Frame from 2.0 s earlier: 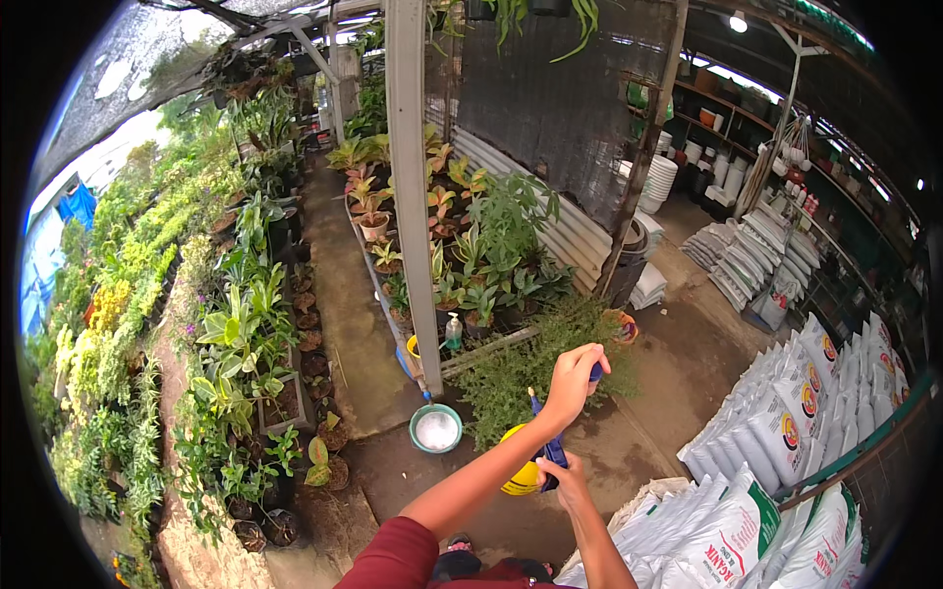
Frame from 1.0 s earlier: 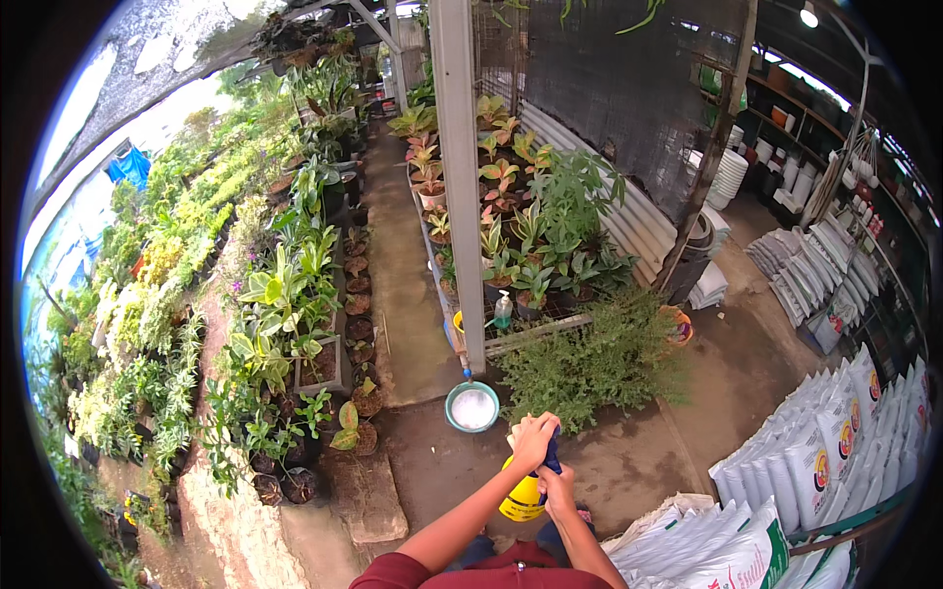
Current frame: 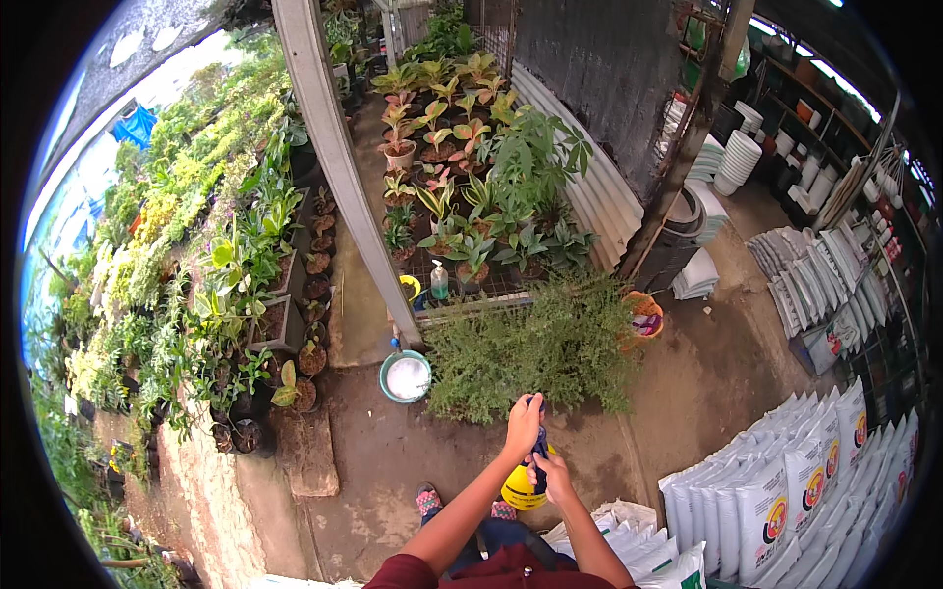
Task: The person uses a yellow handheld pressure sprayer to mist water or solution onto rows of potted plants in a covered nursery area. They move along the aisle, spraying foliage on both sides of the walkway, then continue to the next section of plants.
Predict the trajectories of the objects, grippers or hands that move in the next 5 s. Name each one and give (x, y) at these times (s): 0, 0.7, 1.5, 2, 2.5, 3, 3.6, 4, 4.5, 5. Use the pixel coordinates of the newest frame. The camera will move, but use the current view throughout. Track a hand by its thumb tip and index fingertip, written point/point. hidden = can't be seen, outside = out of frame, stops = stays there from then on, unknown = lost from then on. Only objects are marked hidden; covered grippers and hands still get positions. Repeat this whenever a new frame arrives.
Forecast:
yellow pressure sprayer with blue pump: (529, 474) (525, 470) (549, 463) (523, 477) (476, 475) (459, 465) (507, 443) (491, 468) (475, 463) (458, 476)
left hand: (540, 395)/(541, 406) (541, 367)/(544, 379) (550, 423)/(551, 431) (533, 427)/(511, 424) (497, 420)/(493, 422) (478, 334)/(484, 355) (501, 441)/(515, 440) (488, 451)/(508, 461) (456, 462)/(487, 475) (451, 478)/(475, 491)
right hand: (537, 454)/(529, 461) (527, 462)/(530, 468) (541, 467)/(545, 471) (531, 467)/(521, 473) (490, 457)/(484, 465) (483, 452)/(472, 456) (509, 435)/(499, 436) (506, 386)/(502, 378) (435, 358)/(443, 387) (454, 404)/(458, 424)

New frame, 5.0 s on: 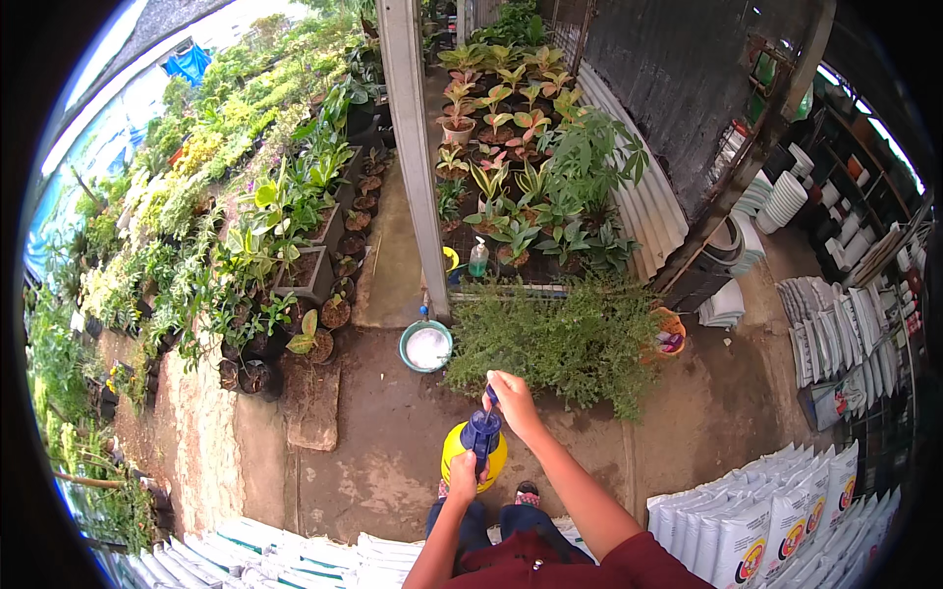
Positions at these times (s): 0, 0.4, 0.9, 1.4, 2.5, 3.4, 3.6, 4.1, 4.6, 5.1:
yellow pressure sprayer with blue pump: (476, 446) (475, 424) (472, 428) (485, 440) (620, 436) (635, 434) (644, 439) (642, 447) (638, 459) (655, 428)
left hand: (467, 447)/(486, 466) (457, 427)/(481, 450) (442, 434)/(476, 453) (476, 432)/(493, 455) (613, 440)/(605, 451) (619, 445)/(611, 454) (624, 449)/(617, 457) (634, 452)/(627, 461) (640, 453)/(633, 463) (642, 442)/(636, 451)
right hand: (489, 373)/(488, 394) (487, 307)/(484, 329) (465, 333)/(461, 357) (518, 375)/(512, 387) (646, 341)/(640, 353) (687, 347)/(685, 361) (702, 340)/(700, 355) (678, 372)/(673, 383) (655, 388)/(651, 395) (694, 350)/(691, 361)

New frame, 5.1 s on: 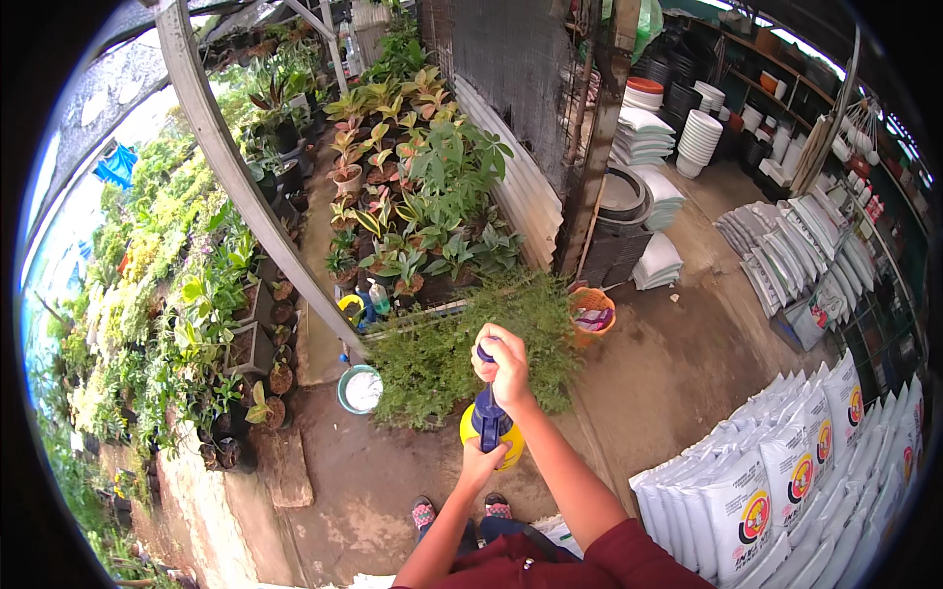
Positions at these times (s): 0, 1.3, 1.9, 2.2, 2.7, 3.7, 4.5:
yellow pressure sprayer with blue pump: (491, 428) (323, 484) (328, 510) (332, 514) (301, 488) (246, 384) (259, 302)
left hand: (508, 442)/(502, 452) (361, 491)/(359, 500) (340, 505)/(335, 512) (344, 506)/(339, 513) (301, 490)/(314, 490) (244, 386)/(255, 381) (244, 280)/(251, 284)
right hand: (485, 341)/(486, 354) (287, 414)/(291, 427) (299, 433)/(302, 444) (316, 449)/(318, 457) (282, 484)/(307, 484) (242, 377)/(246, 382) (265, 282)/(264, 287)

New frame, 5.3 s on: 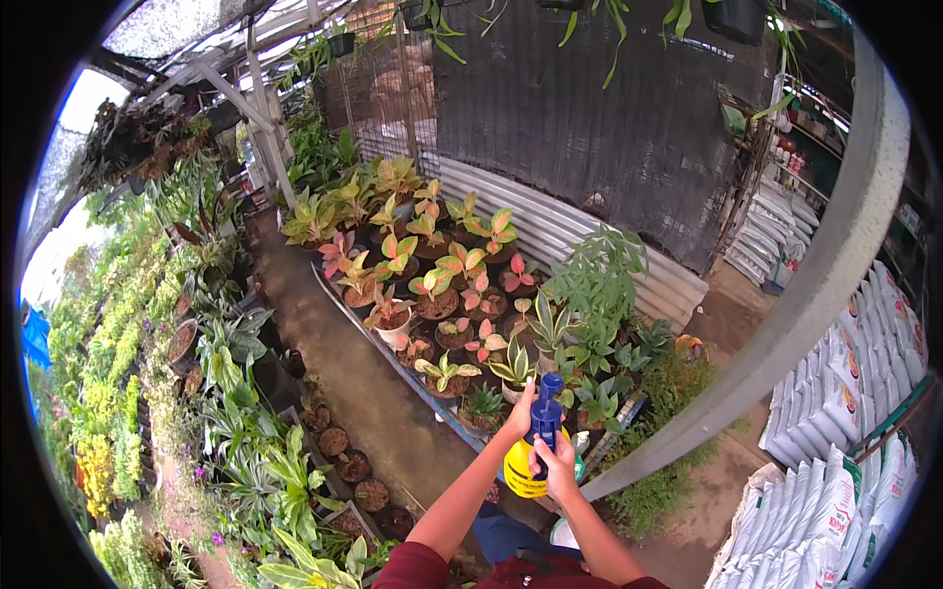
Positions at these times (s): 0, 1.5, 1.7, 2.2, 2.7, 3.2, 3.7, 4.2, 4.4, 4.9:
yellow pressure sprayer with blue pump: (538, 449) (489, 365) (490, 346) (503, 290) (494, 313) (498, 322) (523, 293) (509, 325) (523, 326) (511, 352)
left hand: (530, 378)/(558, 402) (530, 335)/(531, 364) (539, 320)/(527, 347) (560, 247)/(555, 267) (555, 241)/(545, 265) (544, 286)/(533, 308) (571, 235)/(560, 263) (582, 257)/(568, 281) (580, 265)/(563, 289) (570, 325)/(554, 343)
right hand: (539, 439)/(541, 439) (500, 346)/(493, 355) (502, 329)/(492, 338) (516, 296)/(511, 305) (498, 338)/(500, 341) (503, 327)/(504, 330) (522, 317)/(523, 319) (514, 351)/(515, 353) (522, 352)/(524, 353) (524, 356)/(526, 358)

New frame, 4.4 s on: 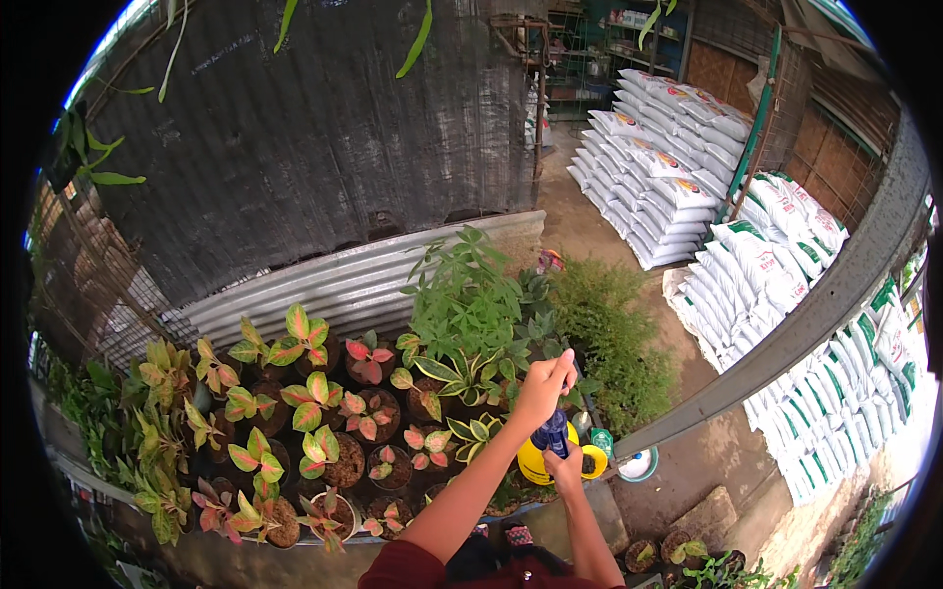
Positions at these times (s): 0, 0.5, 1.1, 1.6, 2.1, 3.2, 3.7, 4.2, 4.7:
yellow pressure sprayer with blue pump: (548, 446) (550, 467) (520, 417) (506, 470) (548, 460) (559, 481) (502, 459) (439, 504) (453, 531)
left hand: (567, 351)/(566, 386) (578, 397)/(573, 421) (560, 336)/(571, 364) (521, 354)/(531, 386) (561, 387)/(560, 414) (578, 409)/(583, 426) (538, 417)/(541, 421) (486, 468)/(489, 449) (506, 516)/(506, 507)
right hand: (544, 452)/(547, 451) (553, 454)/(558, 453) (524, 428)/(528, 430) (512, 463)/(515, 464) (547, 459)/(548, 458) (559, 463)/(563, 464) (509, 456)/(514, 458) (455, 494)/(457, 498) (465, 529)/(466, 535)

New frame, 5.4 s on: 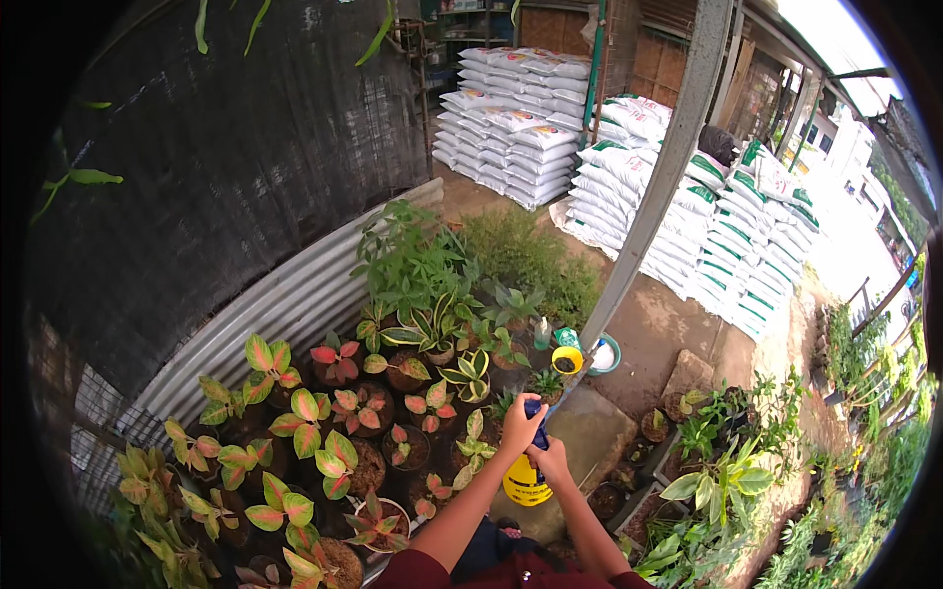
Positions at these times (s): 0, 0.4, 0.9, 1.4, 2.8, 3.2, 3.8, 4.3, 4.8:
yellow pressure sprayer with blue pump: (529, 464) (547, 446) (562, 472) (567, 467) (521, 482) (520, 466) (508, 501) (528, 414) (522, 483)
left hand: (549, 406)/(535, 397) (569, 396)/(557, 405) (581, 399)/(569, 400) (613, 365)/(593, 389) (567, 392)/(555, 396) (557, 383)/(549, 395) (542, 437)/(541, 441) (572, 391)/(564, 380) (549, 438)/(538, 434)
right hand: (526, 444)/(530, 448) (550, 439)/(552, 440) (562, 461)/(563, 462) (570, 459)/(570, 460) (526, 474)/(527, 474) (529, 463)/(528, 459) (522, 483)/(522, 483) (536, 428)/(538, 430) (529, 466)/(531, 467)

